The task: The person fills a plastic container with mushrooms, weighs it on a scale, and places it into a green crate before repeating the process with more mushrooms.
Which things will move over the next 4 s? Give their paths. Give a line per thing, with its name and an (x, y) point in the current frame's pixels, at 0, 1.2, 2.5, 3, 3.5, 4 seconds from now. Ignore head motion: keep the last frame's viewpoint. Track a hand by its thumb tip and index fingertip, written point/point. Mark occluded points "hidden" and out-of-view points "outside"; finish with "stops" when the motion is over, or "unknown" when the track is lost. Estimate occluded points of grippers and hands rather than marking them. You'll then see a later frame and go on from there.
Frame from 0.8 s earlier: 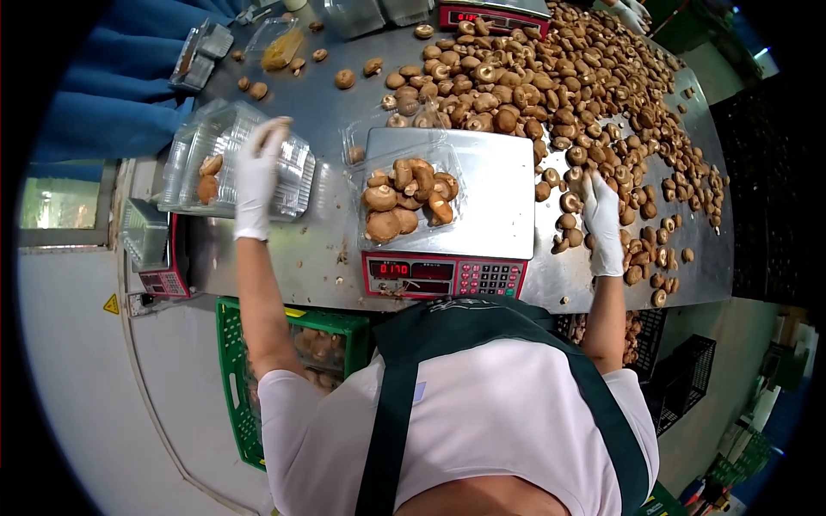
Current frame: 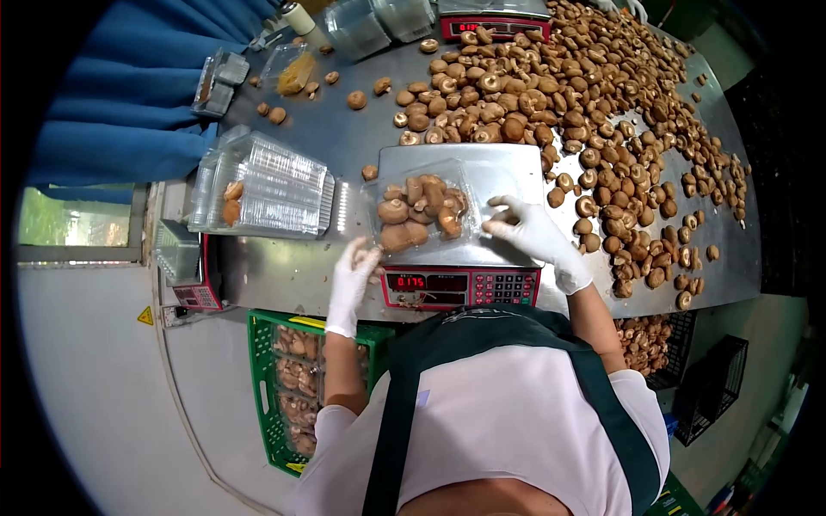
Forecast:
clear plastic container full of mushrooms: (421, 210) (450, 319) hidden hidden hidden hidden
clear plastic clamshell container: (243, 187) (243, 187) (243, 187) (247, 182) (242, 180) (358, 148)
left hand: (376, 250)/(368, 234) (411, 342)/(367, 313) (259, 321)/(244, 317) (248, 183)/(251, 189) (218, 170)/(212, 177) (387, 186)/(394, 185)
right hand: (487, 222)/(493, 206) (484, 290)/(475, 282) (451, 321)/(450, 311) (520, 319)/(523, 311) (537, 318)/(537, 311) (573, 305)/(571, 296)

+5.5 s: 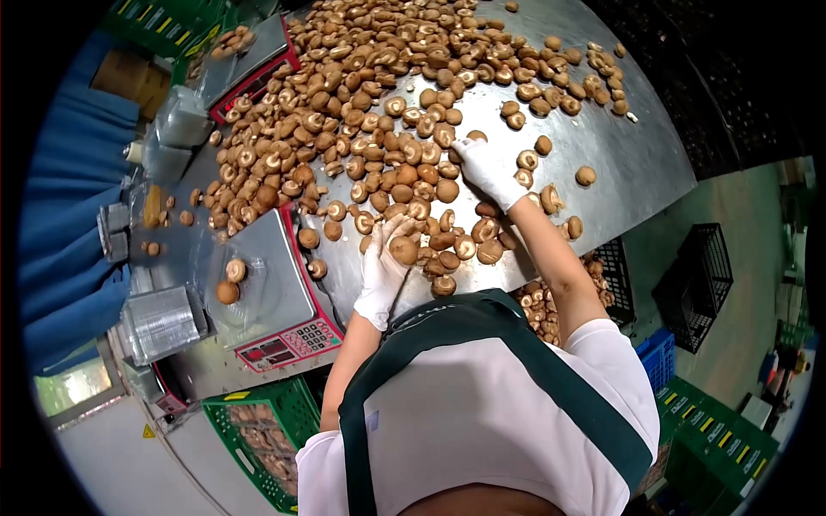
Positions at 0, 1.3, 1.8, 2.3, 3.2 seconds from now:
handful of brown mushrooms: (404, 250) (408, 263) (398, 252) (416, 246) (231, 291)
large brown mushroom: hidden hidden (422, 151) (420, 191) hidden
left hand: (379, 226)/(403, 218) (401, 237)/(416, 218) (391, 242)/(398, 210) (401, 229)/(415, 208) (235, 290)/(215, 278)
right hand: (462, 157)/(456, 146) (430, 222)/(417, 206) (423, 147)/(421, 136) (433, 190)/(429, 176) (430, 176)/(426, 167)

